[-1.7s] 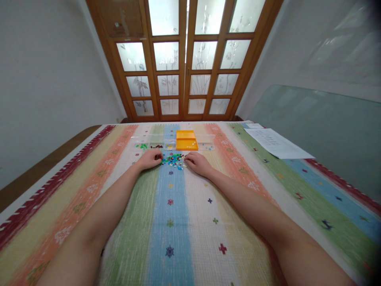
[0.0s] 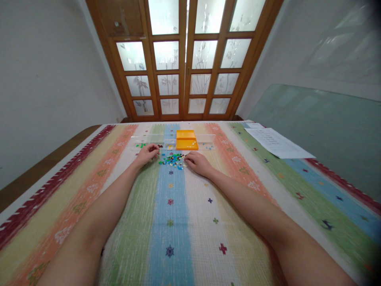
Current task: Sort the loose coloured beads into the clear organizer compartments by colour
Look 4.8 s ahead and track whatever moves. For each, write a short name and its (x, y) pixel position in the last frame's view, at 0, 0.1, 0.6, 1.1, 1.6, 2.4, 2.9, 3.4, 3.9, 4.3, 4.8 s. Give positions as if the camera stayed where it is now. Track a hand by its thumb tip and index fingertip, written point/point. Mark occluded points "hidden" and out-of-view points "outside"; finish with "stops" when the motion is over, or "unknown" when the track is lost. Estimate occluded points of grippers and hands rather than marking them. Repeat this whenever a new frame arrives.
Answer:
green bead: (158, 151) (156, 148) (145, 144) (140, 143) hidden hidden hidden hidden hidden hidden hidden
green bead: hidden hidden hidden hidden hidden hidden hidden (164, 159) (158, 148) (150, 144) (140, 143)
left hand: (159, 152)/(159, 151) (157, 150)/(156, 148) (144, 144)/(144, 144) (140, 143)/(140, 142) (140, 144)/(140, 141) (142, 145)/(143, 141) (163, 159)/(166, 158) (164, 160)/(166, 159) (160, 150)/(159, 148) (152, 145)/(149, 143) (142, 143)/(140, 142)

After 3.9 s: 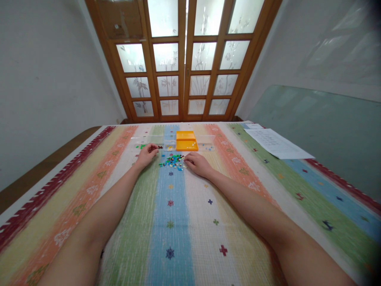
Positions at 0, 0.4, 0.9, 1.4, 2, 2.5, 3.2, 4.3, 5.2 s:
green bead: (158, 149) (149, 145) (140, 144) hidden hidden hidden hidden hidden hidden
dark red bead: hidden hidden hidden hidden hidden hidden (164, 164) (156, 148) hidden
left hand: (159, 151)/(158, 149) (151, 147)/(149, 144) (142, 144)/(139, 143) (139, 144)/(138, 143) (140, 143)/(139, 141) (164, 161)/(165, 161) (164, 167)/(165, 166) (158, 150)/(156, 149) (154, 148)/(155, 145)

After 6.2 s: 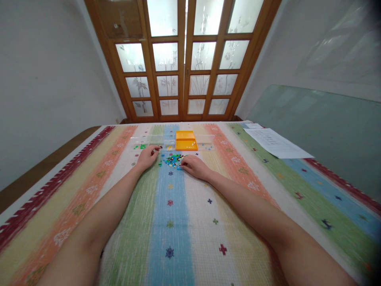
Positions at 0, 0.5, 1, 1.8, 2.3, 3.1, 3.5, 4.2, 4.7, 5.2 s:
light blue bead: (181, 166) (201, 145) hidden hidden hidden hidden hidden hidden hidden hidden
white bead: hidden hidden hidden (186, 166) (189, 155) hidden hidden hidden hidden hidden
right hand: (182, 166)/(182, 167) (200, 144)/(202, 146) (206, 144)/(204, 143) (188, 167)/(188, 167) (190, 156)/(190, 156) (195, 149)/(194, 144) (190, 155)/(187, 152) (187, 159)/(185, 159) stops

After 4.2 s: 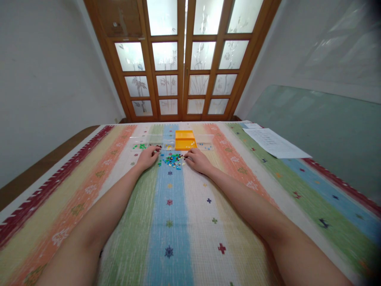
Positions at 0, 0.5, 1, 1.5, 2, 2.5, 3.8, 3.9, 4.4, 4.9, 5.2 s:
white bead: hidden (186, 160) (186, 158) (194, 146) hidden hidden hidden hidden hidden hidden hidden
white bead: hidden hidden hidden hidden hidden hidden (186, 160) (187, 157) (193, 149) hidden hidden
right hand: (186, 159)/(185, 158) (187, 159)/(184, 158) (188, 158)/(187, 159) (196, 148)/(194, 147) (195, 148)/(193, 143) (195, 148)/(193, 143) (187, 159)/(186, 160) (188, 157)/(187, 158) (194, 149)/(193, 150) (192, 151)/(190, 143) (192, 150)/(190, 144)

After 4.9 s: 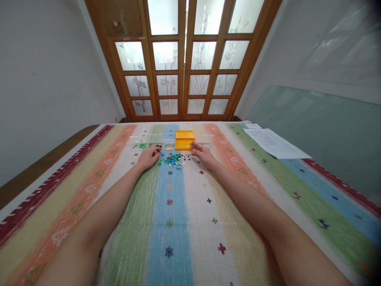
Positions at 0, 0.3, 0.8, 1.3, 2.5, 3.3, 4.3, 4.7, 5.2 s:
white bead: hidden hidden hidden hidden hidden hidden (187, 155) (193, 147) hidden
left hand: (159, 154)/(162, 150) (159, 154)/(162, 150) (159, 154)/(162, 150) (159, 154)/(162, 150) (160, 154)/(162, 150) (159, 154)/(162, 150) (160, 154)/(162, 152) (161, 156)/(164, 158) (161, 157)/(165, 156)
right hand: (192, 151)/(190, 143) (192, 150)/(190, 144) (186, 162)/(182, 162) (185, 162)/(183, 163) (194, 150)/(191, 143) (189, 154)/(186, 151) (188, 156)/(188, 157) (194, 149)/(193, 148) (194, 149)/(192, 145)

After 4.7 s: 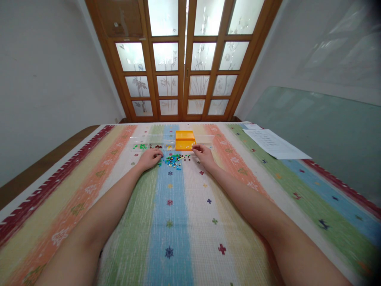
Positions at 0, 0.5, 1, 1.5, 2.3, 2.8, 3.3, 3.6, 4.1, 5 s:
green bead: hidden hidden hidden hidden (169, 161) (146, 144) (137, 144) hidden hidden hidden
left hand: (161, 156)/(164, 158) (162, 157)/(165, 156) (164, 159)/(169, 159) (168, 163)/(171, 163) (169, 161)/(171, 162) (147, 145)/(148, 143) (137, 144)/(138, 144) (144, 145)/(144, 145) (164, 157)/(163, 155) (158, 162)/(163, 160)

